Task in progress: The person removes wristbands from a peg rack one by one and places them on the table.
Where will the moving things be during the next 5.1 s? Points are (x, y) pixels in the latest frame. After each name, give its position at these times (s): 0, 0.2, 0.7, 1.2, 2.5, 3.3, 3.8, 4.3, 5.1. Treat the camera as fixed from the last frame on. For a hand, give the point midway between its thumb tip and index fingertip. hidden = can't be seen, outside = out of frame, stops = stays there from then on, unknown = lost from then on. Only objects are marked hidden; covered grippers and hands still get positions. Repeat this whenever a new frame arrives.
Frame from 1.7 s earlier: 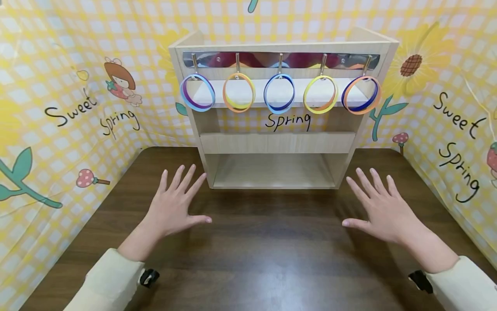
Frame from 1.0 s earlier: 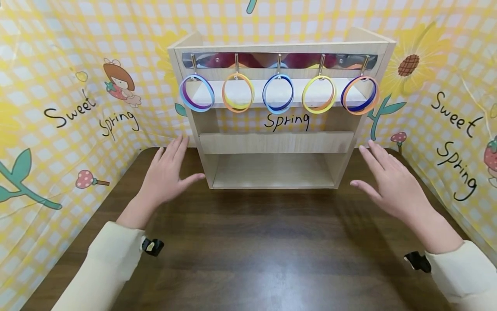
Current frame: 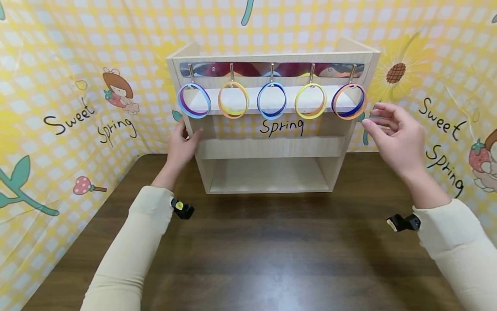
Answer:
orange wristband: (350, 102) (350, 102) (350, 102) (349, 102) (352, 99) (322, 127) (288, 164) (258, 188) (234, 207)
left hand: (192, 123) (192, 124) (191, 128) (192, 130) stops
right hand: (357, 115) (356, 111) (351, 107) (351, 107) (356, 101) (327, 126) (292, 161) (262, 184) (237, 201)

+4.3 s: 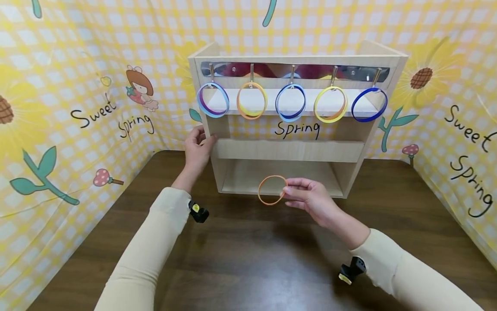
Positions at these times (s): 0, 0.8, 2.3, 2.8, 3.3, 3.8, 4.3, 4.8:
orange wristband: (273, 190) (247, 207) (242, 214) stops
right hand: (276, 186) (250, 202) (242, 207) (242, 207) (244, 208) (259, 196) (292, 168) (330, 146)

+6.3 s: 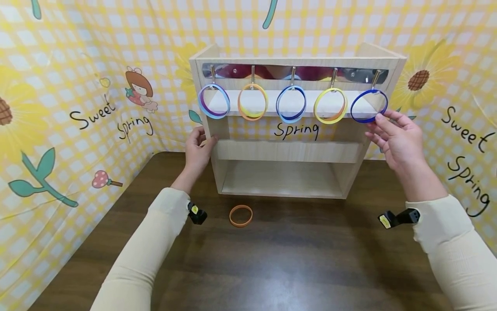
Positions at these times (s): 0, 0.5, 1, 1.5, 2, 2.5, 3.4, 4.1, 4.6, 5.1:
dark blue wristband: (369, 106) (372, 104) (378, 103) (346, 135) (317, 161) (293, 182) (274, 206) (266, 211) stops
right hand: (367, 114) (374, 111) (380, 110) (351, 139) (321, 162) (296, 181) (275, 204) (269, 208) stops

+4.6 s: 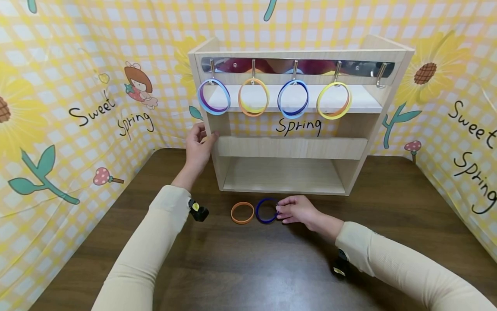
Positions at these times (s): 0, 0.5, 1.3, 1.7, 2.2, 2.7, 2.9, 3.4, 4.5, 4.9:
right hand: (269, 206) (268, 206) (268, 208) (271, 204) (286, 178) (305, 151) (315, 140) (331, 118) (334, 111) (337, 109)

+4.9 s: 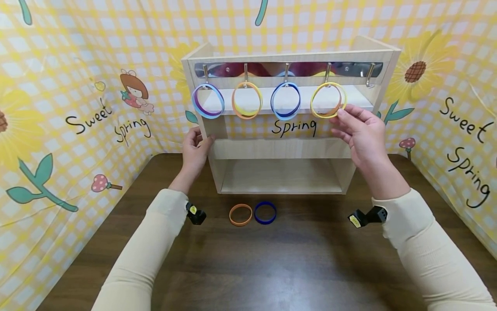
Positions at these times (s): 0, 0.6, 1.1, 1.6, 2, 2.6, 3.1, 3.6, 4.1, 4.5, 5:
yellow wristband: (329, 100) (329, 99) (311, 134) (303, 167) (297, 191) (292, 209) (291, 214) stops
right hand: (328, 109) (330, 108) (315, 138) (307, 168) (300, 188) (294, 207) (293, 210) (291, 212) (292, 212) (293, 211) (296, 194)

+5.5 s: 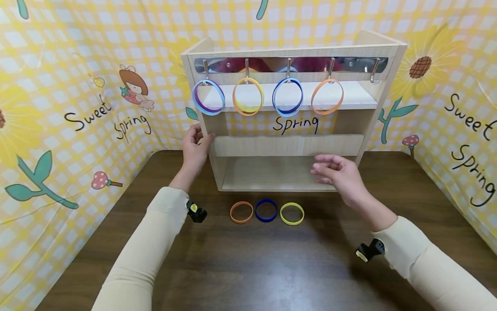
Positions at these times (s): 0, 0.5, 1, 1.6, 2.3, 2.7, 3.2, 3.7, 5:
orange wristband: (327, 97) (327, 97) (327, 97) (327, 97) (326, 97) (327, 95) (337, 91) (335, 121) (324, 178)
right hand: (304, 162) (318, 134) (328, 114) (323, 108) (324, 106) (327, 103) (336, 101) (337, 126) (326, 178)

